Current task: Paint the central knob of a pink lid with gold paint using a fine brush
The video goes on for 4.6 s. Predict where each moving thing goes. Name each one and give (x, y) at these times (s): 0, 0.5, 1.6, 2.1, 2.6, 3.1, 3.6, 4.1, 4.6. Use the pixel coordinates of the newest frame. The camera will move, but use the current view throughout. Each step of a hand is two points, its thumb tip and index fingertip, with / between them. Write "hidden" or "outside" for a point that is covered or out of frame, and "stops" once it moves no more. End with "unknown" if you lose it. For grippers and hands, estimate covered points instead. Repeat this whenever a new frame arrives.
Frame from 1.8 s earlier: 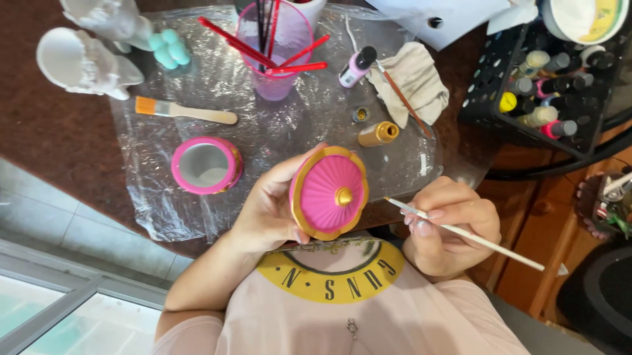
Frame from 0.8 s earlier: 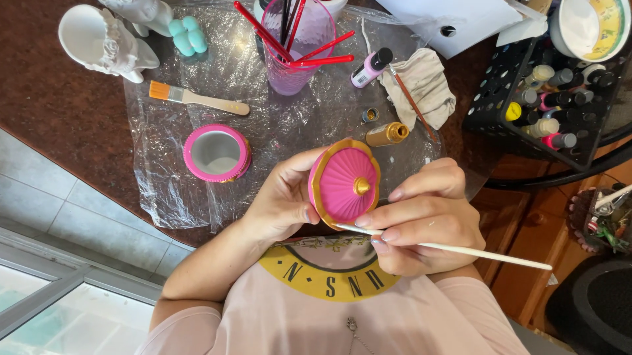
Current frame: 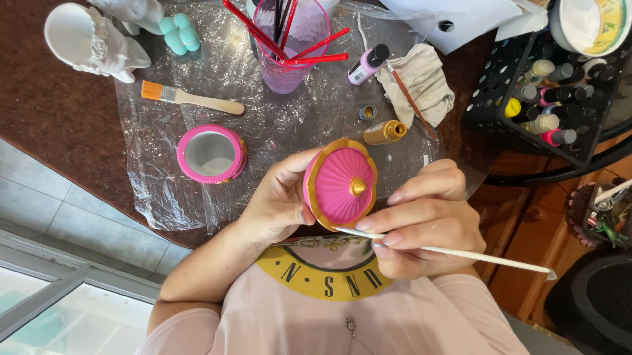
pink lid with gold trim and knob: (341, 185) (342, 184) (341, 184) (340, 178) (347, 187) (357, 181) (358, 183) (363, 180) (365, 180)
fine white-handled paintbrush: (442, 250) (452, 247) (455, 251) (469, 238) (419, 208) (416, 191) (437, 194) (460, 233) (460, 220)
left hand: (309, 217)/(334, 152) (312, 216)/(336, 151) (311, 216)/(334, 151) (313, 207)/(328, 146) (341, 241)/(331, 157) (351, 226)/(346, 151) (355, 230)/(343, 146) (354, 221)/(356, 148) (355, 217)/(363, 153)
right hand: (377, 235)/(395, 237) (388, 234)/(402, 236) (392, 234)/(405, 238) (420, 232)/(416, 220) (365, 218)/(400, 197) (368, 197)/(389, 178) (409, 178)/(413, 173) (409, 223)/(414, 222) (401, 216)/(410, 214)

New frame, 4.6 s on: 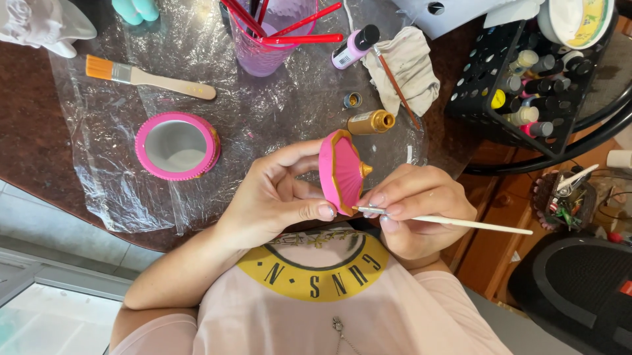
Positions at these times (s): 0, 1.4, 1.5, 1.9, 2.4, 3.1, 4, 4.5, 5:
fine white-handled paintbrush: (443, 220) (433, 213) stops
right hand: (382, 215)/(391, 212) (370, 206)/(380, 206) (370, 206)/(380, 206) (372, 205)/(380, 205) (371, 207)/(380, 206) (371, 209)/(378, 208) (371, 201)/(380, 204) stops

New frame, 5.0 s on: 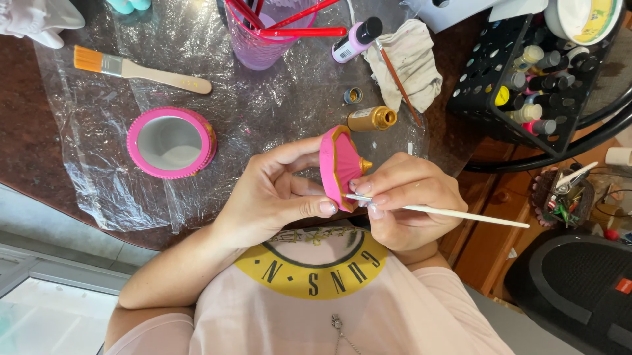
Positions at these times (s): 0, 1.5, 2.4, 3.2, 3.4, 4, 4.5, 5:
right hand: (372, 201)/(379, 203) (373, 214)/(380, 210) (370, 218)/(376, 210) (369, 218)/(377, 210) (371, 219)/(375, 210) stops

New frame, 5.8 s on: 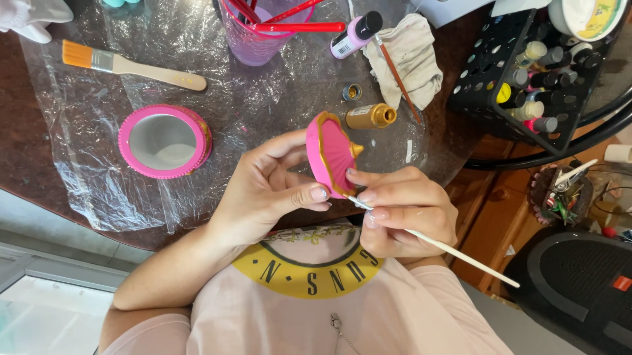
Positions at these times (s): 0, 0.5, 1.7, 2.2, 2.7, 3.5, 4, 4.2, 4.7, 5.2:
pink lid with gold trim and knob: (331, 155) (330, 153) (329, 153) (331, 153) (323, 162) (299, 138) (305, 139) (311, 143) (333, 180) (335, 189)
fine white-handled paintbrush: (433, 242) (427, 244) (425, 247) (446, 240) (504, 213) (418, 160) (414, 162) (460, 178) (468, 256) (514, 208)
left hand: (324, 194)/(328, 131) (323, 192)/(326, 132) (323, 193)/(326, 129) (321, 195)/(328, 132) (310, 217)/(306, 123) (299, 187)/(278, 108) (306, 188)/(286, 110) (309, 197)/(289, 111) (325, 208)/(308, 162) (324, 209)/(308, 172)
right hand: (370, 222)/(379, 214) (362, 220)/(375, 214) (356, 221)/(371, 216) (379, 223)/(389, 214) (470, 193)/(476, 188) (400, 136)/(394, 126) (397, 136)/(394, 127) (431, 155)/(428, 144) (430, 235)/(429, 229) (480, 205)/(476, 201)

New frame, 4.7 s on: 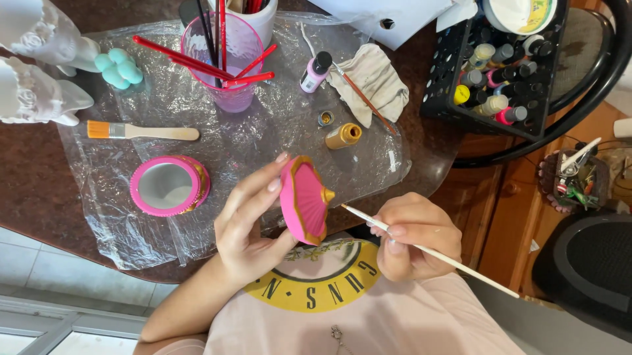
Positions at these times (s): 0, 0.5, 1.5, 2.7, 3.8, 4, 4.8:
pink lid with gold trim and knob: (304, 200) (307, 208) (313, 222) (311, 221) (287, 205) (286, 205) (292, 205)
fine white-handled paintbrush: (431, 250) (447, 200) (444, 209) (475, 204) (385, 184) (385, 184) (435, 192)
left hand: (305, 226)/(278, 189) (304, 227)/(278, 197) (307, 239)/(286, 212) (306, 244)/(285, 209) (296, 239)/(248, 191) (295, 240)/(250, 190) (301, 235)/(257, 186)
right hand: (394, 236)/(395, 231) (418, 202)/(418, 199) (392, 221)/(400, 217) (425, 218)/(430, 211) (370, 155)/(368, 161) (369, 155)/(368, 162) (397, 171)/(402, 174)

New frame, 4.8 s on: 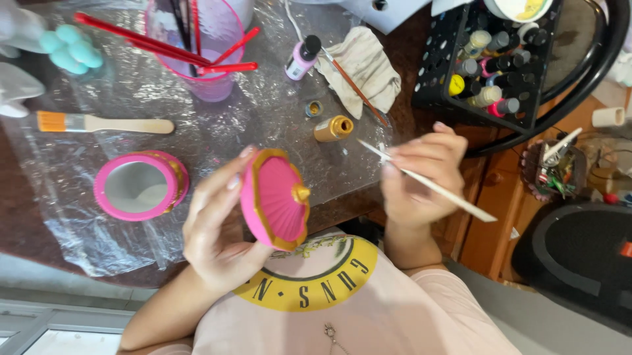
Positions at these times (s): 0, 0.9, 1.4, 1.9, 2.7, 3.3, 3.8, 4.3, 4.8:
pink lid with gold trim and knob: (275, 200) (297, 225) (294, 219) (295, 220) (285, 213) (287, 213) (283, 209) (285, 189) (288, 187)
fine white-handled paintbrush: (428, 181) (438, 280) (431, 287) (431, 290) (416, 276) (417, 276) (454, 263) (407, 181) (385, 178)
left hand: (286, 232)/(236, 182) (274, 238)/(273, 247) (269, 236)/(256, 203) (274, 234)/(266, 241) (287, 234)/(244, 209) (290, 238)/(244, 205) (294, 239)/(241, 182) (275, 227)/(264, 163) (281, 225)/(269, 164)
right hand: (388, 159)/(393, 162) (416, 279)/(390, 251) (410, 282)/(387, 254) (414, 286)/(388, 256) (400, 274)/(378, 248) (402, 274)/(380, 246) (435, 259)/(415, 236) (386, 165)/(381, 160) (369, 158)/(360, 155)

